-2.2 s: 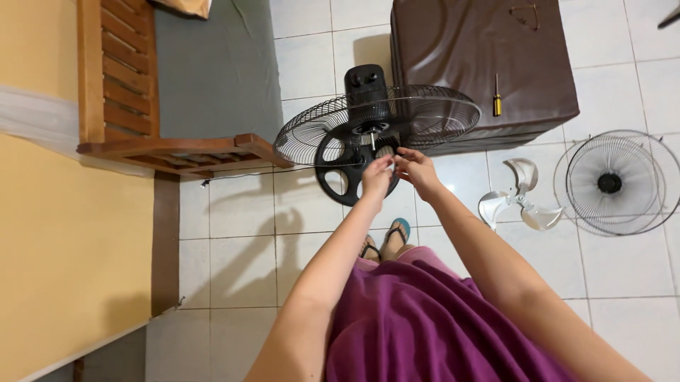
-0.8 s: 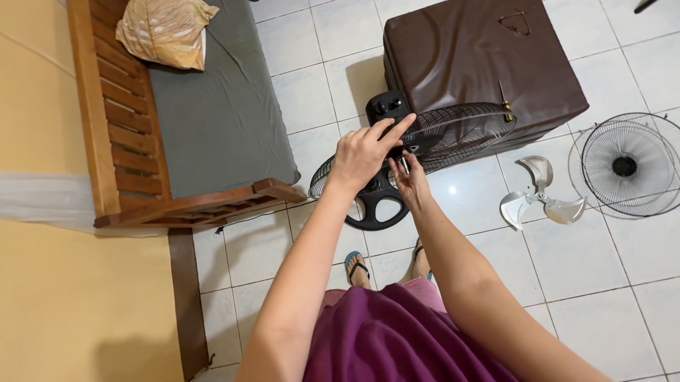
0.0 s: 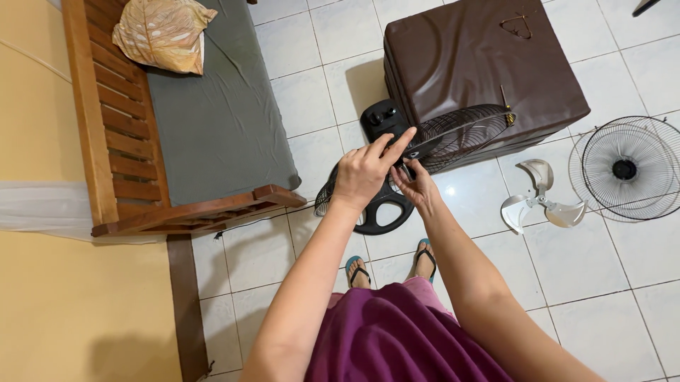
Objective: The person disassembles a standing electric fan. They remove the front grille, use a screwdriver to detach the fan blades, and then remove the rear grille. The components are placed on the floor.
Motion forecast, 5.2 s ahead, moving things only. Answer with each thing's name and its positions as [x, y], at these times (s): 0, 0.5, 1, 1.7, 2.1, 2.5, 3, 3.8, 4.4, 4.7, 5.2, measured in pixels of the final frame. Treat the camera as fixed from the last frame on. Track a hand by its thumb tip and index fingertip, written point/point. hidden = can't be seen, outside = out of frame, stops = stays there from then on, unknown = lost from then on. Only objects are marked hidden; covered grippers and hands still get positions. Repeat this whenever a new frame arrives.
left hand: [384, 152]/[411, 127] [378, 150]/[408, 124] [389, 152]/[417, 127] [391, 157]/[416, 132] [391, 151]/[418, 127] [383, 155]/[413, 132] [382, 151]/[406, 127] [364, 151]/[393, 124] [370, 143]/[397, 117] [380, 164]/[393, 141] [400, 177]/[413, 171]
right hand: [409, 160]/[402, 162] [408, 162]/[412, 161] [410, 156]/[407, 156] [417, 161]/[411, 163] [415, 159]/[411, 161] [417, 159]/[408, 163] [410, 159]/[406, 161] [393, 174]/[398, 171] [394, 163]/[415, 153] [398, 164]/[417, 162] [404, 169]/[422, 172]

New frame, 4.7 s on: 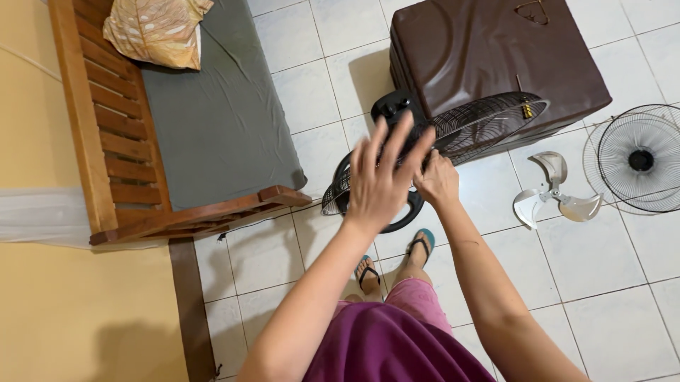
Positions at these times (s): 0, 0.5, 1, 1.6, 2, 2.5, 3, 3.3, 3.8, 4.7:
black plastic lock nut: hidden hidden hidden [423, 167] [425, 164] [434, 169] [429, 168] [427, 167] [425, 167] [423, 153]
left hand: [403, 166]/[420, 143] [411, 173]/[424, 167] [415, 170]/[424, 169] [406, 172]/[415, 168] [414, 167]/[423, 174] [431, 159]/[418, 170] [432, 160]/[417, 172] [429, 158]/[416, 172] [434, 184]/[446, 194] [413, 162]/[420, 161]
right hand: [411, 161]/[430, 159] [419, 167]/[436, 169] [425, 165]/[439, 167] [425, 163]/[431, 161] [426, 161]/[440, 159] [441, 164]/[424, 173] [437, 162]/[425, 167] [432, 159]/[423, 163] [430, 165]/[430, 162] [421, 161]/[440, 152]

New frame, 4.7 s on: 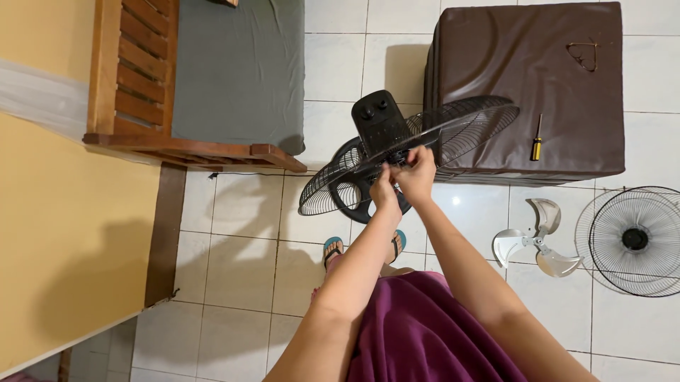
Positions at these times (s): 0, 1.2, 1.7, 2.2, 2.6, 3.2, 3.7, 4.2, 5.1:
black wire rear fan grille: [406, 151] [406, 151] [428, 167] [427, 174] [424, 170] [422, 170] [417, 167] [420, 168] [426, 172]
black plastic lock nut: [398, 158] [415, 155] [414, 162] [417, 168] [413, 168] [414, 168] [413, 165] [418, 167] [416, 170]
left hand: [386, 164]/[395, 165] [414, 196]/[416, 185] [385, 160]/[403, 134] [365, 157]/[399, 140] [362, 155]/[395, 136] [362, 153]/[394, 135] [364, 151]/[395, 134] [369, 151]/[397, 133] [372, 154]/[402, 135]
right hand: [393, 165]/[412, 162] [416, 157]/[425, 155] [420, 161]/[411, 162] [427, 169]/[414, 171] [403, 172]/[415, 167] [410, 170]/[419, 167] [412, 171]/[425, 163] [406, 170]/[427, 162] [420, 166]/[427, 165]

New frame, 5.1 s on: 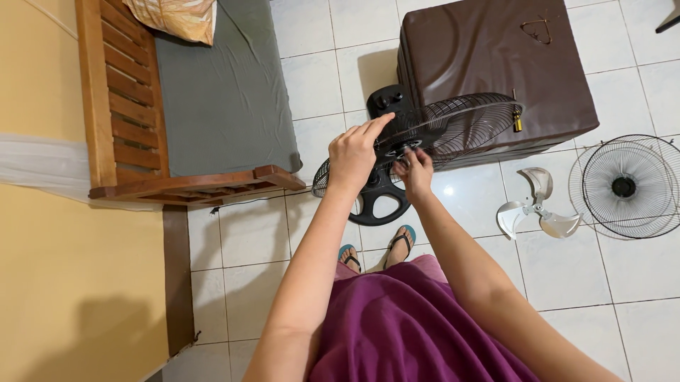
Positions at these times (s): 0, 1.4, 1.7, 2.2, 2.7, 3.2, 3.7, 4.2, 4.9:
black wire rear fan grille: [416, 139] [411, 141] [406, 148] [409, 193] [436, 209] [473, 227] [483, 223] [479, 234] [444, 222]
black plastic lock nut: [407, 155] [412, 178] [410, 184] [402, 227] [444, 283] [541, 325] [579, 330] [572, 328] [530, 271]
left hand: [364, 137]/[388, 113] [363, 142]/[388, 115] [364, 149]/[390, 125] [355, 194]/[382, 177] [393, 199]/[392, 191] [428, 251]/[426, 243] [448, 259]/[442, 251] [456, 275]/[444, 268] [455, 286]/[434, 274]
right hand: [409, 150]/[416, 149] [421, 171]/[415, 167] [421, 179]/[413, 167] [414, 221]/[403, 209] [458, 273]/[448, 268] [544, 314]/[534, 311] [564, 316]/[578, 328] [571, 322]/[583, 310] [518, 276]/[531, 259]

